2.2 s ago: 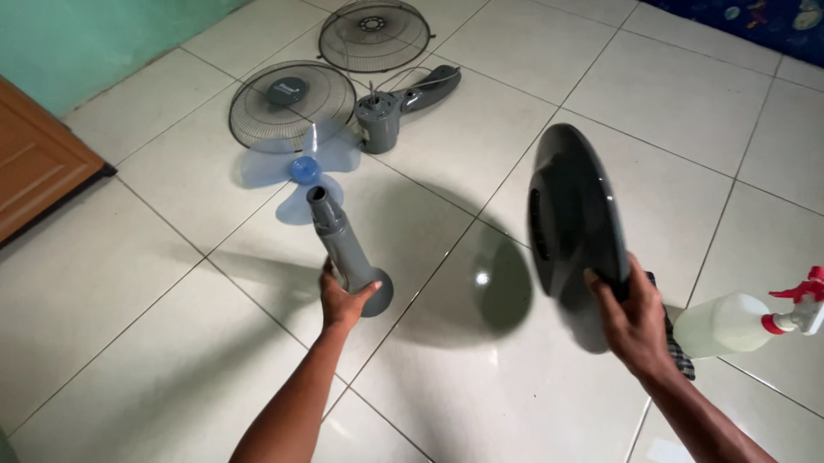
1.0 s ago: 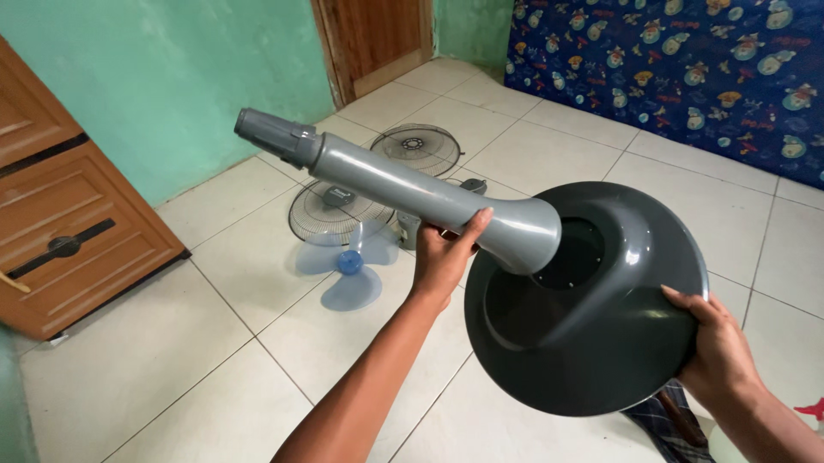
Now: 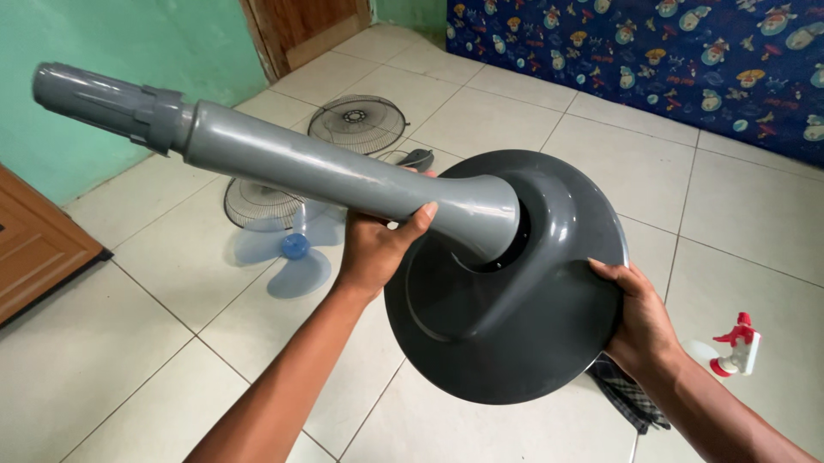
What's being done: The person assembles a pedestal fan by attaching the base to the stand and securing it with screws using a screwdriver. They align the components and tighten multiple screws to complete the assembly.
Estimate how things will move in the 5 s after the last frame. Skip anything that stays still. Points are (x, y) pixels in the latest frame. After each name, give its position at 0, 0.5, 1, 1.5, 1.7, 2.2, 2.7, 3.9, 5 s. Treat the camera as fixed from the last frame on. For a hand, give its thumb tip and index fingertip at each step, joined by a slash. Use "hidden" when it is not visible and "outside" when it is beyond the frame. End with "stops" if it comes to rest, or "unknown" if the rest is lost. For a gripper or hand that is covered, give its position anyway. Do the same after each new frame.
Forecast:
gray fan stand pole: (309, 170) (311, 165) (323, 163) (302, 163) (342, 197) (337, 203) (335, 209) (340, 213) (343, 218)
round dark gray fan base: (506, 277) (507, 274) (507, 277) (512, 274) (515, 262) (528, 243) (536, 231) (539, 201) (528, 201)
left hand: (434, 211)/(417, 178) (441, 219)/(421, 181) (454, 230)/(440, 191) (408, 194)/(405, 186) (361, 179)/(380, 193) (371, 188)/(389, 196) (370, 191)/(384, 199) (378, 190)/(391, 203) (381, 188)/(391, 207)
right hand: (599, 264)/(591, 256) (597, 262)/(589, 252) (592, 266)/(585, 254) (594, 265)/(587, 252) (584, 267)/(579, 245) (581, 260)/(579, 231) (579, 261)/(577, 229) (557, 256)/(559, 230) (538, 267)/(541, 247)

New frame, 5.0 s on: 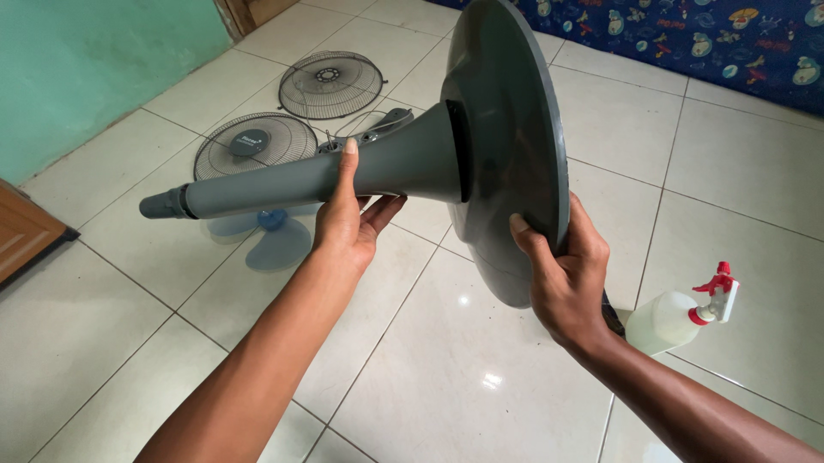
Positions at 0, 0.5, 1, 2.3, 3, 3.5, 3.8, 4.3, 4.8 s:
gray fan stand pole: (312, 180) (303, 181) (301, 181) (296, 182) (287, 178) stops
round dark gray fan base: (507, 152) (505, 152) (506, 158) (504, 153) (505, 165) (507, 165) (509, 167) (511, 169) (514, 157)
left hand: (349, 145)/(365, 166) (353, 146)/(368, 166) (360, 148)/(368, 167) (366, 149)/(366, 166) (374, 151)/(365, 162) (378, 155)/(371, 157) (380, 157)/(373, 152) (382, 156)/(373, 155) (374, 154)/(373, 152)
right hand: (519, 223)/(522, 201) (515, 227)/(517, 206) (517, 225)/(523, 204) (517, 231)/(519, 211) (528, 223)/(529, 204) (531, 220)/(533, 203) (533, 220)/(535, 200) stops

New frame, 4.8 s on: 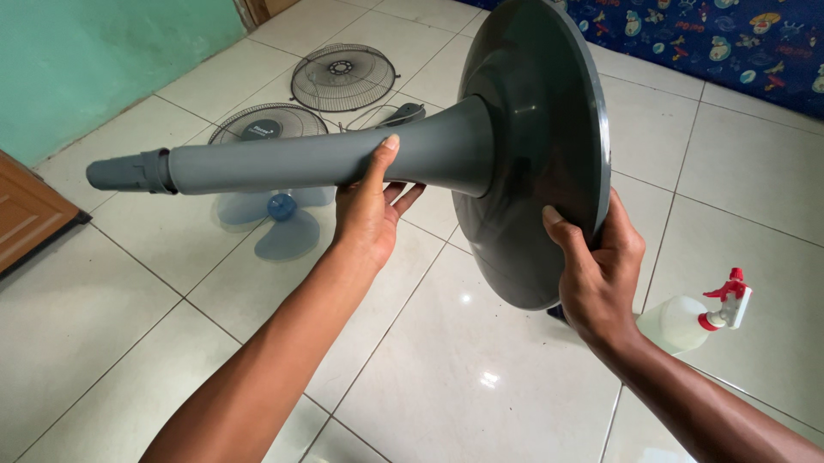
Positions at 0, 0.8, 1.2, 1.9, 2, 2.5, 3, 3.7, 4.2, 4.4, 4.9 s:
gray fan stand pole: (303, 161) (290, 151) (273, 147) (279, 153) (281, 150) (308, 150) (317, 147) stops
round dark gray fan base: (534, 152) (549, 141) (560, 143) (569, 148) (573, 150) (572, 150) (574, 146) (570, 143) (564, 138) (559, 137) (566, 137)
left hand: (392, 145)/(388, 143) (385, 135)/(379, 134) (388, 136)/(383, 126) (390, 142)/(386, 126) (379, 137)/(378, 122) (353, 137)/(370, 124) (348, 140)/(373, 122) (350, 142)/(373, 129) (353, 142)/(375, 127) (352, 144)/(375, 127) (343, 142)/(366, 124)
right hand: (551, 217)/(558, 193) (578, 208)/(586, 176) (592, 213)/(603, 167) (598, 226)/(610, 187) (599, 220)/(609, 185) (587, 221)/(605, 180) (588, 224)/(601, 198) (579, 220)/(590, 200) (569, 228)/(582, 209) (566, 230)/(578, 218) (572, 228)/(585, 206)

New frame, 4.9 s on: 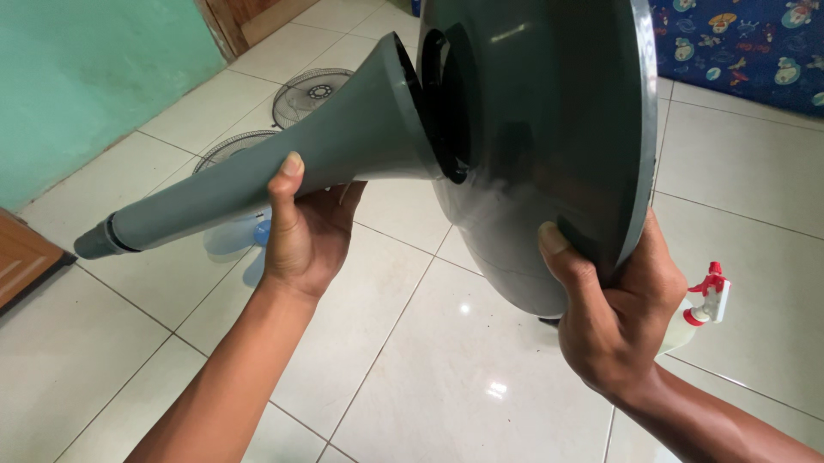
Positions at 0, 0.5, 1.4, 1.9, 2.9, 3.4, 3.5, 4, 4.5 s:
gray fan stand pole: (273, 171) (269, 174) (286, 182) (286, 184) (289, 190) (285, 194) (287, 194) (284, 200) (289, 206)
round dark gray fan base: (541, 135) (542, 139) (547, 140) (545, 142) (508, 141) (509, 140) (510, 138) (499, 139) (490, 135)
left hand: (292, 159)/(325, 139) (300, 161)/(330, 147) (293, 154)/(331, 158) (298, 151)/(333, 160) (307, 152)/(339, 168) (315, 156)/(341, 165) (316, 156)/(342, 165) (323, 159)/(345, 169) (325, 169)/(346, 178)
right hand: (558, 238)/(571, 211) (561, 235)/(573, 202) (567, 225)/(578, 195) (565, 225)/(574, 203) (537, 241)/(548, 219) (536, 246)/(547, 221) (537, 246)/(547, 221) (526, 252)/(534, 212) (517, 259)/(522, 219)

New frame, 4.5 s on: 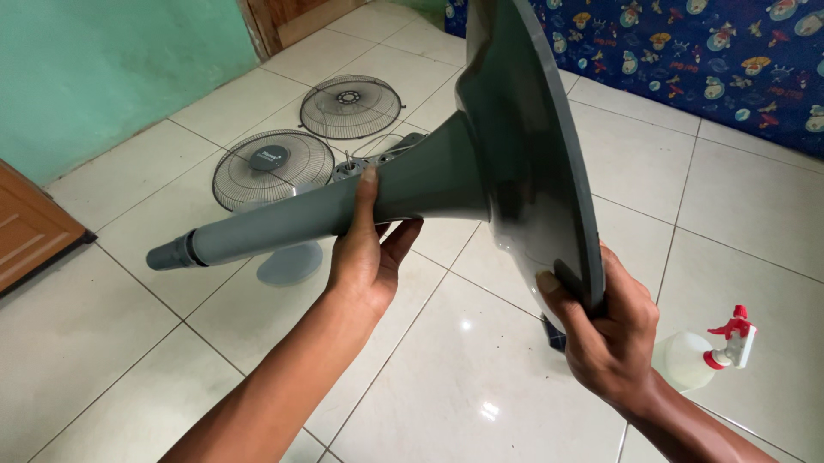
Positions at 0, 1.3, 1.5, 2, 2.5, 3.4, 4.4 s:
gray fan stand pole: (328, 210) (416, 260) (430, 295) (451, 335) (455, 334) (464, 330) hidden
round dark gray fan base: (533, 161) (532, 189) (538, 203) (512, 234) (501, 236) (496, 226) (495, 251)
left hand: (369, 178)/(383, 187) (427, 225)/(461, 223) (446, 247)/(482, 236) (462, 284)/(489, 270) (461, 290)/(489, 277) (410, 231)/(404, 214) (394, 236)/(387, 215)
right hand: (549, 280)/(557, 243) (542, 286)/(520, 237) (548, 311)/(502, 264) (506, 331)/(468, 298) (505, 333)/(466, 304) (565, 313)/(553, 261) (588, 331)/(587, 335)

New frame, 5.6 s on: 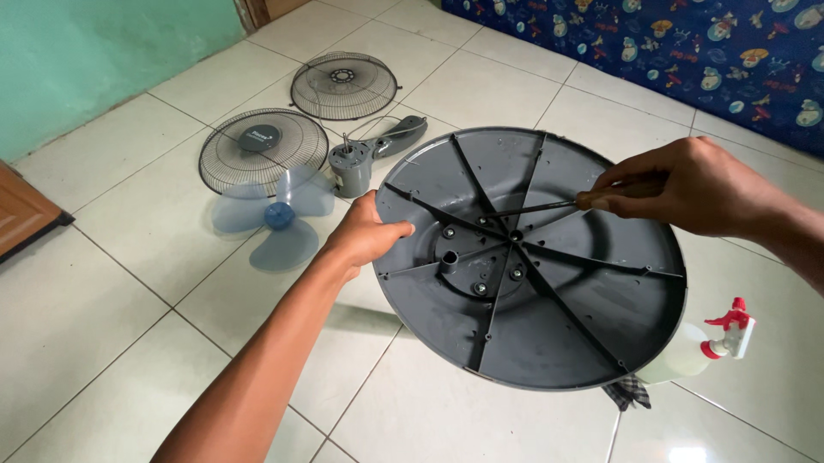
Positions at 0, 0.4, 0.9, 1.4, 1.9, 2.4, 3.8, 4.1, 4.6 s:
amber-handled screwdriver: (579, 202) (583, 198) (535, 165) (513, 149) (511, 149) (522, 150) (529, 155) (521, 153) (533, 150)
right hand: (607, 211)/(606, 188) (607, 205)/(599, 181) (547, 155)/(553, 133) (532, 107)/(504, 70) (523, 97)/(517, 62) (537, 102)/(554, 73) (534, 116)/(564, 87) (526, 113)/(550, 83) (522, 116)/(566, 77)

